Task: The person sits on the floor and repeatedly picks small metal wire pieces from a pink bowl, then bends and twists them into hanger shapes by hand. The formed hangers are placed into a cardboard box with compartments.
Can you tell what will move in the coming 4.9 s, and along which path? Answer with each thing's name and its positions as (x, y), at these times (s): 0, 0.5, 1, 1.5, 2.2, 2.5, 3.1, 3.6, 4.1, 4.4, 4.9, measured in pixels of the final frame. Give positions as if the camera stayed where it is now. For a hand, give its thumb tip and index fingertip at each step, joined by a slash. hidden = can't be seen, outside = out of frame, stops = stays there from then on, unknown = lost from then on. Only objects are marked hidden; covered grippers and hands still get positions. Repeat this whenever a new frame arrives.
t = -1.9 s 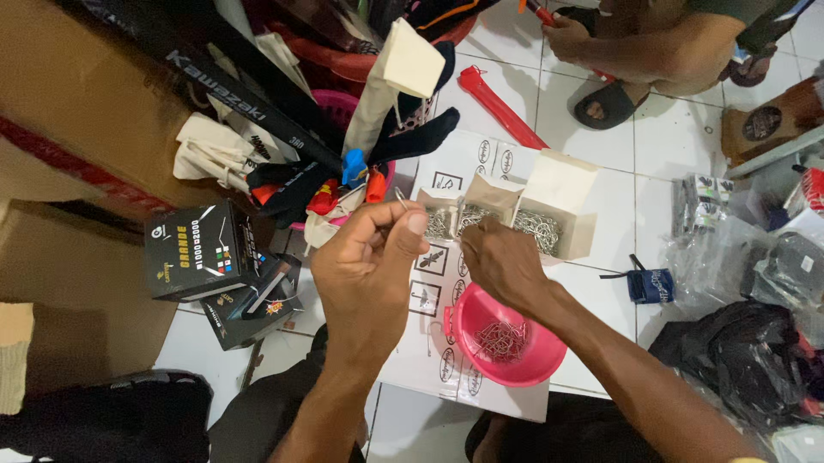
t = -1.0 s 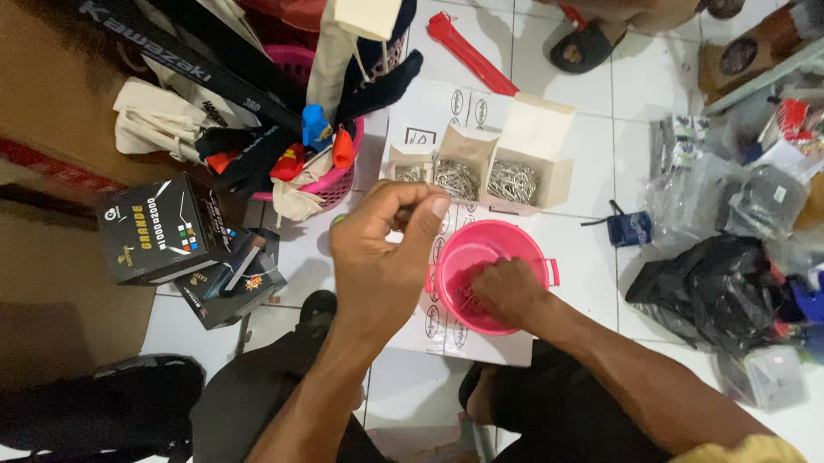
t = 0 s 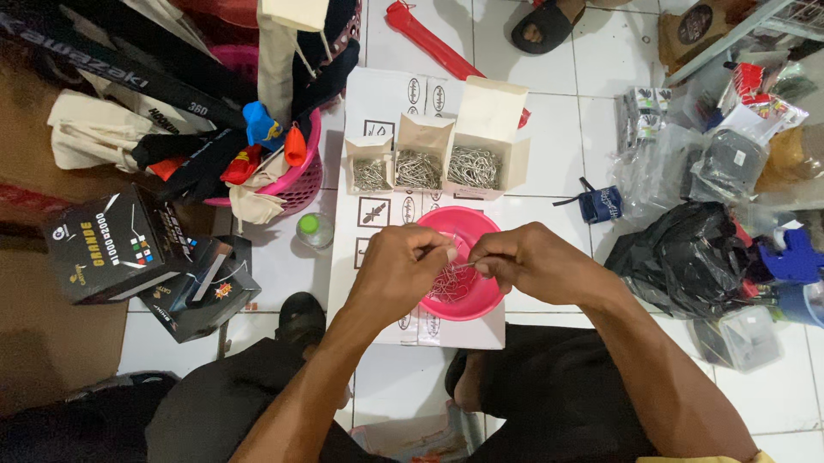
small silver wire hook: (452, 246) (464, 236) (455, 217) (458, 222) (444, 212) (433, 208) (420, 199) (416, 191) (415, 196) (424, 201) (458, 241)
small silver wire hook: (466, 265) (492, 217) (458, 245) (465, 229) (485, 193) (493, 185) (498, 177) hidden hidden hidden hidden
small silver wire hook: hidden hidden hidden hidden hidden hidden hidden hidden hidden (455, 260) (480, 264)
left hand: (446, 253)/(455, 252) (459, 252)/(461, 252) (460, 233)/(463, 232) (459, 239)/(463, 235) (443, 225)/(447, 223) (435, 221)/(438, 213) (420, 209)/(425, 204) (416, 204)/(419, 194) (414, 205)/(419, 195) (421, 209)/(426, 199) (449, 252)/(457, 244)
right hand: (483, 266)/(476, 274) (491, 229)/(492, 213) (454, 256)/(460, 246) (466, 253)/(462, 254) (484, 202)/(493, 202) (499, 189)/(510, 195) (503, 177)/(512, 180) (455, 265)/(457, 265) (464, 266)/(464, 269) (473, 257)/(461, 261) (490, 270)/(475, 264)

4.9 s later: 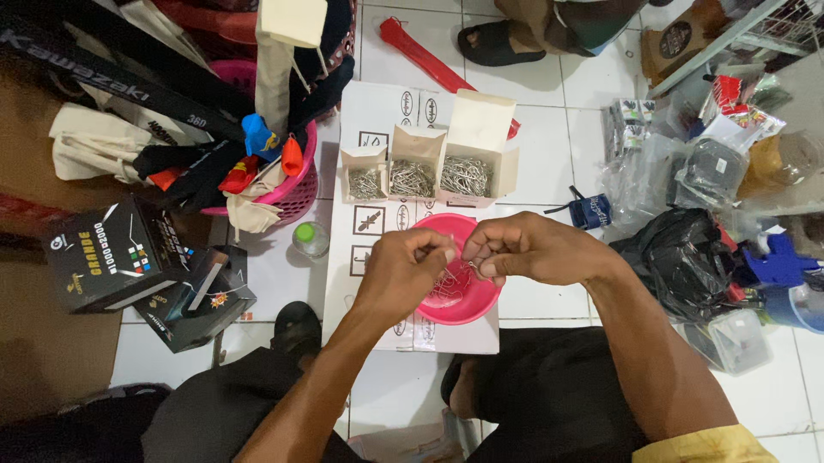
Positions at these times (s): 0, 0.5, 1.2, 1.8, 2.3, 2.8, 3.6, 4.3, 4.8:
small silver wire hook: (452, 244) (430, 213) (425, 218) (457, 241) (459, 243) (449, 248) (440, 234) (437, 227) (412, 214)
small silver wire hook: hidden hidden (436, 242) (479, 248) (486, 232) (462, 246) (449, 246) (447, 241) (458, 239)
left hand: (444, 255)/(452, 247) (425, 226)/(433, 222) (421, 229)/(429, 223) (454, 258)/(462, 255) (459, 256)/(462, 253) (446, 260)/(452, 259) (443, 240)/(445, 242) (440, 234)/(446, 236) (425, 227)/(433, 228)
right hand: (484, 273)/(469, 267) (442, 256)/(444, 254) (435, 250)/(436, 253) (478, 231)/(477, 239) (492, 216)/(490, 220) (470, 242)/(464, 240) (451, 248)/(448, 245) (460, 248)/(444, 243) (460, 246)/(458, 239)

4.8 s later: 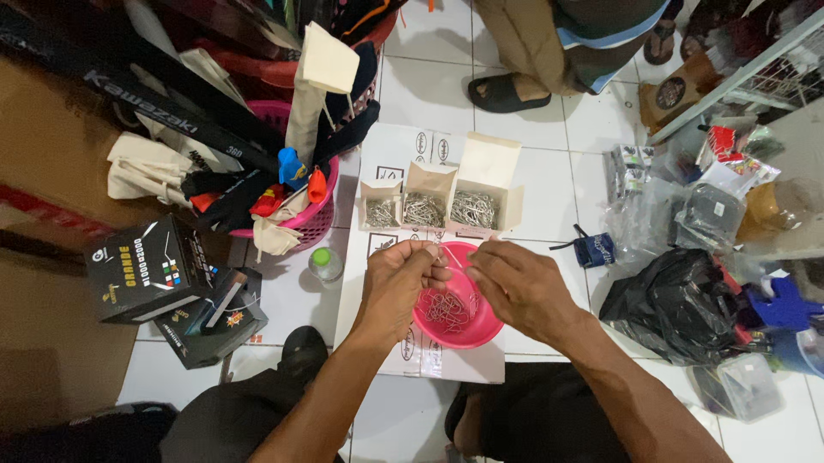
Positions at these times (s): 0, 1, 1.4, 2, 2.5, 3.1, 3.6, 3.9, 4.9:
small silver wire hook: (425, 239) (440, 235) (313, 174) (320, 173) (343, 183) (349, 185) (362, 190) (386, 210) (439, 240)
small silver wire hook: (466, 262) (451, 263) (442, 216) (411, 224) hidden hidden hidden hidden hidden
small silver wire hook: hidden hidden hidden hidden hidden hidden hidden (434, 284) (453, 275)
left hand: (436, 251)/(443, 253) (442, 241)/(449, 237) (324, 192)/(327, 183) (331, 194)/(334, 184) (352, 202)/(355, 193) (358, 205)/(361, 197) (369, 207)/(372, 198) (388, 224)/(392, 215) (440, 252)/(444, 254)
right hand: (468, 268)/(466, 263) (458, 265)/(454, 268) (449, 222)/(447, 222) (420, 228)/(430, 230) (419, 295)/(424, 283) (428, 293)/(426, 290) (436, 288)/(431, 283) (440, 284)/(430, 279) (458, 280)/(448, 275)

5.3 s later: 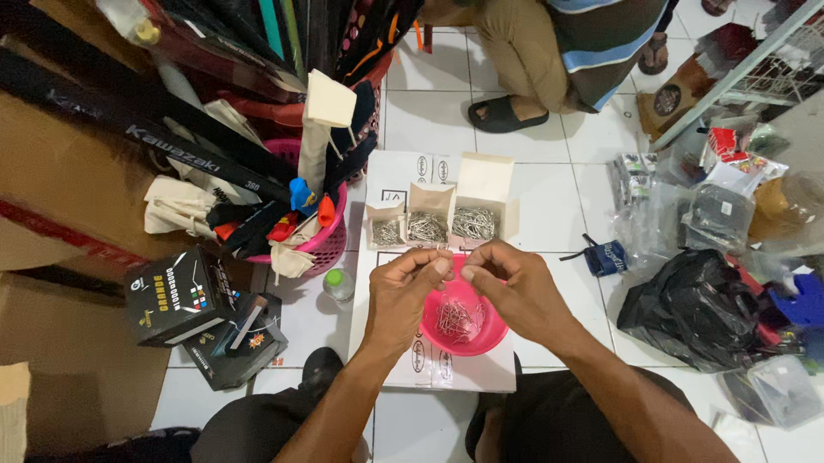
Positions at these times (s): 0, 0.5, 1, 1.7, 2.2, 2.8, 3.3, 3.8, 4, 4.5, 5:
small silver wire hook: (445, 255) (457, 260) (343, 203) (344, 202) (366, 208) (367, 208) (381, 210) (382, 213) (381, 214) (420, 241) (439, 251)
small silver wire hook: (462, 265) (462, 274) (450, 235) hidden hidden hidden hidden hidden hidden hidden hidden
left hand: (446, 263)/(448, 259) (459, 272)/(461, 267) (355, 217)/(355, 212) (354, 217)/(352, 210) (375, 222)/(373, 216) (377, 225)/(376, 219) (386, 225)/(387, 219) (388, 228)/(388, 223) (387, 228)/(389, 224) (422, 251)/(425, 245) (438, 258)/(440, 256)
right hand: (465, 273)/(467, 272) (464, 285)/(466, 285) (455, 243)/(458, 245) (437, 236)/(444, 233) (452, 285)/(454, 290) (455, 291)/(445, 287) (425, 303)/(430, 300) (436, 296)/(436, 298) (434, 298)/(434, 298) (446, 266)/(443, 260) (459, 262)/(455, 263)

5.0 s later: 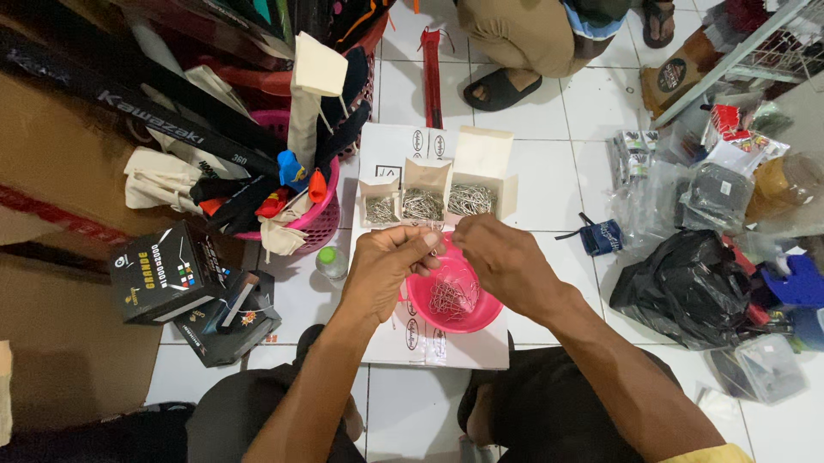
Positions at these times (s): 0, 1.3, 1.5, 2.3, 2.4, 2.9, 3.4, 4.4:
small silver wire hook: (435, 230) (272, 164) (268, 165) (314, 170) (320, 169) (339, 178) (384, 196) (452, 252)
small silver wire hook: (451, 237) (403, 216) hidden hidden hidden hidden hidden hidden
small silver wire hook: hidden hidden hidden hidden hidden hidden (443, 286) (464, 252)
left hand: (434, 237)/(436, 235) (286, 181)/(283, 173) (283, 180)/(282, 174) (330, 186)/(330, 187) (334, 187)/(333, 189) (346, 193)/(346, 187) (386, 208)/(386, 203) (456, 259)/(454, 250)
right hand: (456, 242)/(451, 243) (408, 222)/(411, 222) (399, 212)/(399, 214) (455, 277)/(454, 271) (456, 279)/(458, 275) (442, 288)/(439, 276) (462, 281)/(459, 288) (471, 250)/(464, 258)

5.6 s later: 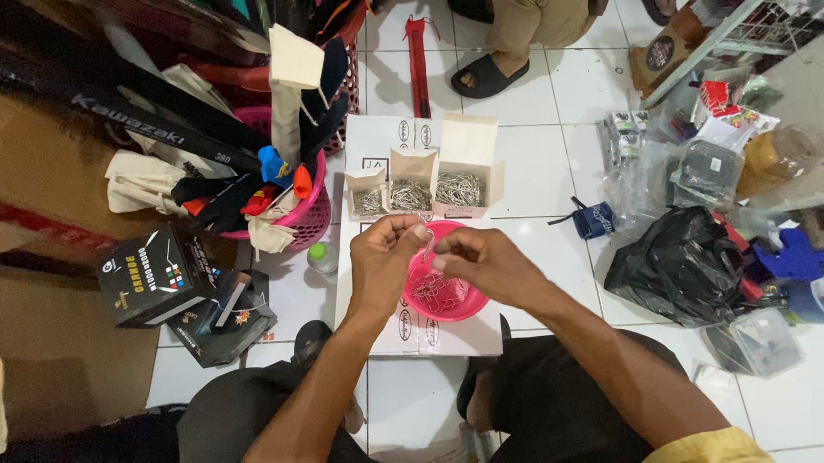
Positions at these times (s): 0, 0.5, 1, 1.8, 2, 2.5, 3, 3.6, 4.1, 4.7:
small silver wire hook: (429, 238) (426, 231) (433, 254) (435, 229) (408, 211) (252, 159) (260, 153) (306, 164) (317, 168) (405, 215)
small silver wire hook: (434, 268) (444, 260) (454, 254) (441, 240) (434, 234) (378, 197) hidden hidden hidden hidden
left hand: (420, 229)/(420, 223) (424, 231)/(426, 231) (432, 263)/(439, 257) (438, 233)/(435, 229) (413, 212)/(412, 215) (266, 174)/(266, 174) (275, 168)/(276, 174) (315, 179)/(316, 184) (323, 179)/(323, 182) (408, 225)/(410, 222)
right hand: (438, 265)/(433, 256) (446, 257)/(446, 260) (467, 259)/(464, 260) (443, 244)/(443, 245) (437, 237)/(439, 238) (382, 205)/(386, 207) (384, 204)/(388, 204) (426, 270)/(423, 269) (424, 270)/(418, 268) (445, 244)/(438, 240)

